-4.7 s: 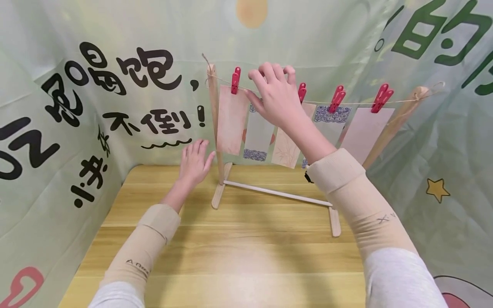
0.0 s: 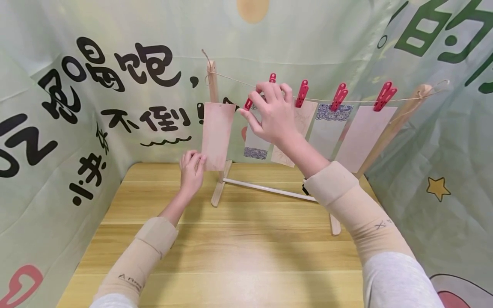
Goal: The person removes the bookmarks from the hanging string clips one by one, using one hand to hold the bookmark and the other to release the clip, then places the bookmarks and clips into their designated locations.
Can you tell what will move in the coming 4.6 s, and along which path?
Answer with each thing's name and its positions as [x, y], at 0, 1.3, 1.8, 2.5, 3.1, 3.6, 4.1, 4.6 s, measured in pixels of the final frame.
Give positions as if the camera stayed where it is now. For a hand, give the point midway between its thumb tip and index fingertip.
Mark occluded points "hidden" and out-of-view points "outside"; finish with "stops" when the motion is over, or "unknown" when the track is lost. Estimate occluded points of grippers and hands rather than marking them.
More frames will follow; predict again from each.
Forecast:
pink bookmark: [217, 137] [204, 167] [197, 178] [183, 194] [178, 203] [172, 210] [170, 214] [168, 218]
red clothespin: [250, 101] [252, 161] [252, 178] [253, 196] [253, 208] [254, 216] [255, 219] [255, 220]
left hand: [208, 159] [197, 187] [190, 199] [177, 214] [170, 222] [165, 229] [161, 230] [158, 233]
right hand: [250, 104] [251, 163] [252, 180] [253, 197] [253, 208] [253, 214] [254, 217] [256, 217]

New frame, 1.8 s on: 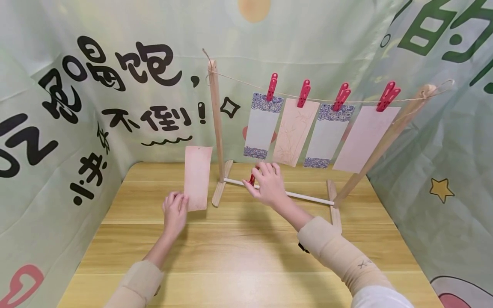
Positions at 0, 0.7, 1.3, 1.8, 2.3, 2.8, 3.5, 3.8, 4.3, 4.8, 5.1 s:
pink bookmark: [197, 178] [183, 193] [177, 201] [171, 208] [168, 212] [167, 216] stops
red clothespin: [253, 178] [254, 196] [254, 208] [255, 216] [255, 219] [256, 220] hidden hidden hidden hidden hidden
left hand: [191, 199] [178, 214] [171, 222] [165, 229] [162, 230] [159, 232] stops
right hand: [253, 180] [254, 197] [254, 208] [253, 214] [255, 217] stops

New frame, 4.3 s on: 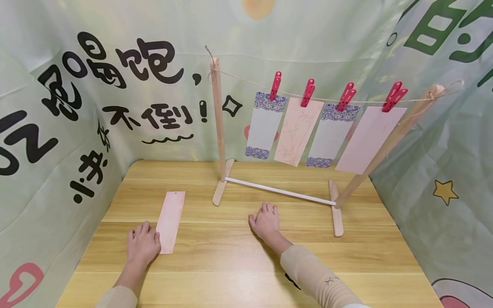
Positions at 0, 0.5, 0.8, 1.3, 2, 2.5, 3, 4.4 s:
left hand: [159, 234] [159, 234] [159, 234] [159, 234] [162, 228] [181, 216] [200, 203] [232, 164]
right hand: [260, 217] [260, 216] [260, 218] [260, 219] [263, 209] [266, 193] [272, 178] [288, 119]

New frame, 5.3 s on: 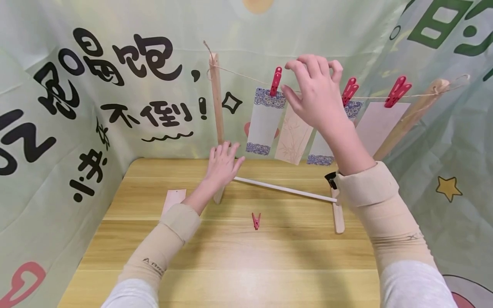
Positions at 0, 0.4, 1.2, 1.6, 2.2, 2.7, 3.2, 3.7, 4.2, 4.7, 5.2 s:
white bookmark with blue patterned ends: [265, 122] [265, 122] [265, 122] [261, 123] [260, 124] [260, 124] [259, 123] [257, 123] [255, 125] [251, 131] [245, 137]
red clothespin: [276, 81] [276, 81] [276, 82] [277, 83] [277, 83] [278, 84] [280, 80] [284, 75] [289, 76] [293, 86] [290, 112]
left hand: [246, 150] [250, 149] [253, 145] [251, 143] [247, 147] [247, 148] [247, 147] [245, 148] [242, 149] [238, 155] [233, 160]
right hand: [290, 75] [283, 69] [280, 72] [281, 73] [282, 74] [283, 75] [286, 70] [293, 63] [297, 64] [300, 79] [295, 107]

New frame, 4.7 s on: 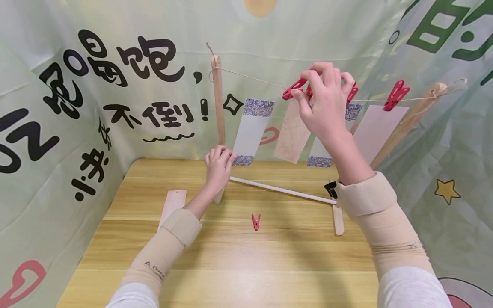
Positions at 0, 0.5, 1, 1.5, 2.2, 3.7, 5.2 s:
white bookmark with blue patterned ends: [252, 133] [246, 138] [240, 146] [231, 155] [221, 170] [196, 198] [182, 214]
red clothespin: [294, 88] [291, 113] [290, 132] [287, 147] [283, 164] [276, 195] [274, 216]
left hand: [239, 156] [234, 161] [229, 168] [222, 177] [215, 192] [192, 222] [173, 235]
right hand: [301, 81] [296, 109] [293, 130] [288, 147] [283, 166] [276, 196] [274, 216]

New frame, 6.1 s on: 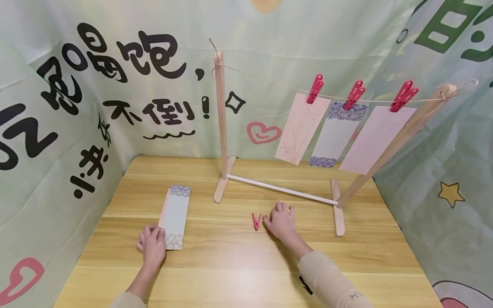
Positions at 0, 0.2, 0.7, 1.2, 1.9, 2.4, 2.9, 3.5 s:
left hand: [166, 233] [165, 233] [164, 232] [164, 232] [164, 233] [164, 232] [170, 224] [194, 209]
right hand: [273, 218] [273, 218] [273, 218] [272, 217] [273, 216] [272, 217] [276, 214] [284, 195]

